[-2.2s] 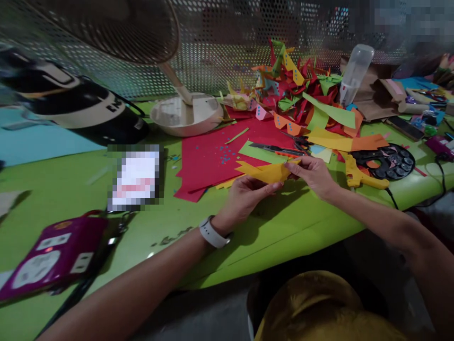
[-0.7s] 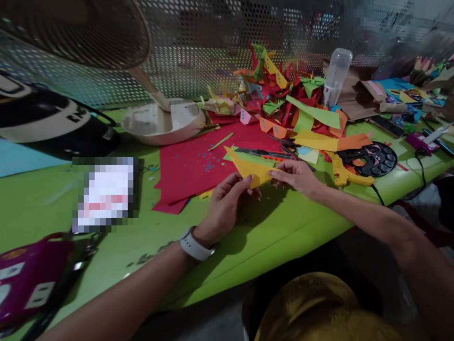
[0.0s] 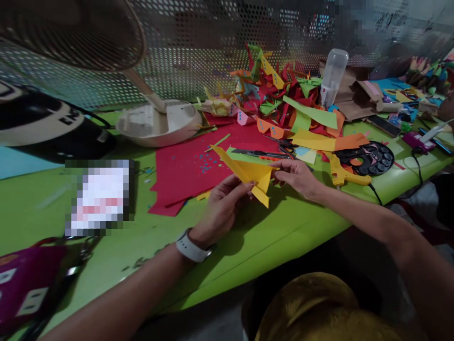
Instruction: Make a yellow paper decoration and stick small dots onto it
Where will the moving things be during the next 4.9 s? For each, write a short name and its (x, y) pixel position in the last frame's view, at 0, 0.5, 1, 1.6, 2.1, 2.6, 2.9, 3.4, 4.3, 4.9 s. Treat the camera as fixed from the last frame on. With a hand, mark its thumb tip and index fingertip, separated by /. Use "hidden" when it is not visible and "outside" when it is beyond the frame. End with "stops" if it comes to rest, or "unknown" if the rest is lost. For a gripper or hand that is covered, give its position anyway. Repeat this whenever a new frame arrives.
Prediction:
folded yellow paper triangle: (251, 174) (259, 182) (261, 183) (260, 182) (258, 179) (245, 184) (244, 184) (256, 171) (245, 172) (236, 171)
black-handled scissors: (284, 146) (284, 146) (284, 146) (284, 146) (283, 141) (284, 149) (287, 157) (285, 162) (278, 172) (270, 179)
left hand: (257, 184)/(254, 177) (268, 190)/(264, 197) (270, 190)/(266, 198) (269, 189)/(267, 195) (266, 186)/(262, 197) (253, 180)/(255, 173) (247, 189)/(246, 166) (242, 179)/(245, 167) (247, 175)/(239, 164) (241, 172)/(238, 165)
right hand: (268, 175)/(263, 172) (272, 171)/(267, 173) (275, 164)/(271, 164) (291, 148)/(290, 146) (293, 147)/(292, 141) (283, 151)/(291, 150) (281, 157)/(288, 154) (281, 163)/(280, 144) (282, 185)/(277, 171) (278, 188)/(276, 185)

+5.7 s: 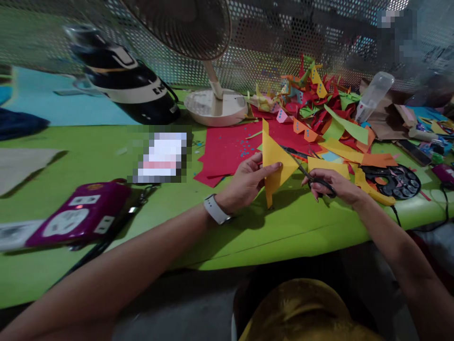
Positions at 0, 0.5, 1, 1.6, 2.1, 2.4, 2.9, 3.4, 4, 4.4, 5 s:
folded yellow paper triangle: (275, 162) (276, 162) (275, 162) (274, 163) (278, 167) (279, 169) (281, 172) (283, 175) (284, 177) (285, 180) (286, 181)
left hand: (283, 166)/(278, 159) (283, 166)/(279, 157) (283, 166)/(278, 158) (281, 165)/(277, 158) (284, 168)/(282, 161) (286, 171)/(284, 163) (289, 174)/(287, 168) (289, 176)/(289, 170) (291, 179)/(291, 173) (292, 181)/(291, 174) (294, 182)/(294, 175)
right hand: (306, 187)/(303, 185) (307, 186)/(304, 186) (307, 188)/(305, 186) (306, 189)/(304, 186) (305, 189)/(302, 187) (303, 190)/(302, 188) (300, 195)/(301, 188) (300, 196)/(300, 187) stops

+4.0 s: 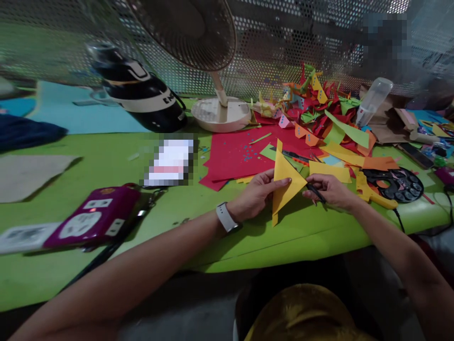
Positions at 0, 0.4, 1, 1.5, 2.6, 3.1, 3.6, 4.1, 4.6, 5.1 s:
folded yellow paper triangle: (286, 181) (287, 183) (288, 184) (290, 187) (292, 190) stops
black-handled scissors: (309, 187) (309, 186) (310, 186) (310, 186) (311, 186) (310, 185) (310, 185) (309, 182) (308, 180) (323, 166)
left hand: (293, 182)/(293, 176) (294, 184)/(293, 177) (296, 186)/(296, 179) (297, 189)/(297, 181) (299, 193)/(301, 184) (299, 193)/(300, 185) (299, 193)/(301, 185) (300, 195)/(301, 185) (301, 196)/(301, 186) (300, 192)/(299, 182)
right hand: (300, 201)/(300, 190) (301, 200)/(301, 190) (300, 201)/(300, 189) (300, 201)/(300, 190) (306, 203)/(303, 189) (305, 202)/(302, 190) (305, 201)/(302, 190) (309, 193)/(303, 184) (309, 189)/(304, 181) (316, 174)/(321, 168)

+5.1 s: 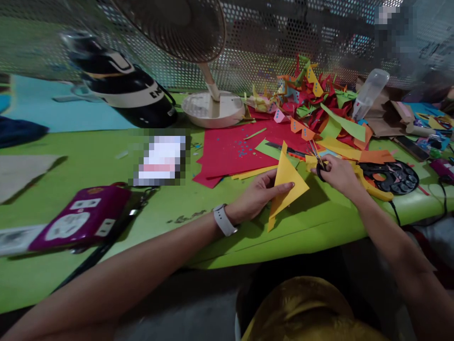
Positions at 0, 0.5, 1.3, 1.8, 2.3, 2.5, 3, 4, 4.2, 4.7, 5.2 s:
folded yellow paper triangle: (288, 185) (285, 186) (281, 184) (291, 190) (282, 167) (288, 161) (303, 184) (287, 176) (289, 175) (286, 173) (289, 178)
black-handled scissors: (319, 161) (326, 151) (330, 147) (331, 155) (331, 155) (331, 155) (331, 155) (332, 151) (343, 145) (328, 206) (320, 210)
left hand: (296, 187)/(295, 177) (289, 172)/(282, 177) (291, 172)/(285, 176) (282, 192)/(287, 192) (286, 176)/(287, 183) (297, 165)/(292, 174) (305, 189)/(295, 196) (275, 179)/(273, 181) (283, 177)/(278, 183) (286, 177)/(283, 180) (288, 184)/(288, 186)
right hand: (313, 169)/(317, 163) (324, 156)/(328, 151) (320, 143)/(316, 139) (308, 176)/(301, 183) (318, 177)/(306, 174) (299, 205)/(297, 199) (302, 186)/(317, 194) (332, 155)/(339, 157) (341, 147)/(345, 151) (324, 218)/(337, 217) (317, 228)/(329, 221)

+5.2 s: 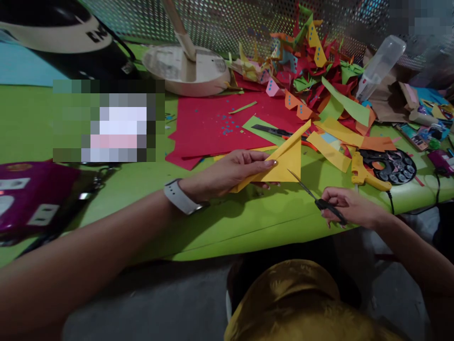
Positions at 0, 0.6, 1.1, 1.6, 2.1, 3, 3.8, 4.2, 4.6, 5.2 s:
right hand: (312, 219)/(325, 210) (312, 221)/(325, 211) (311, 221)/(325, 211) (315, 216)/(327, 211) (313, 213)/(328, 208) (310, 212)/(325, 207) (304, 211)/(321, 204) stops

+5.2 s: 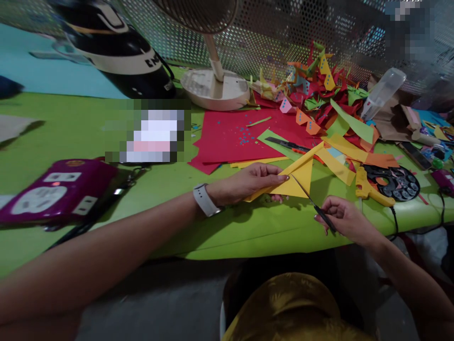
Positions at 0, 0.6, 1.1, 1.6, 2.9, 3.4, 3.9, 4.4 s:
folded yellow paper triangle: (297, 177) (288, 165) (293, 173) (292, 196) (290, 197) (292, 197) stops
black-handled scissors: (316, 207) (338, 169) (334, 155) stops
left hand: (291, 183)/(288, 186) (285, 169)/(281, 172) (288, 177)/(283, 180) (290, 195)/(289, 187) (283, 189)/(288, 190) (282, 189)/(288, 188) (280, 200)/(285, 200) (282, 209)/(289, 207)
right hand: (310, 221)/(325, 215) (335, 176)/(344, 180) (336, 153)/(331, 142) (311, 197)/(300, 196) (301, 192)/(295, 192) (304, 192)/(299, 184) (302, 188)/(299, 183) (298, 186)/(298, 183)

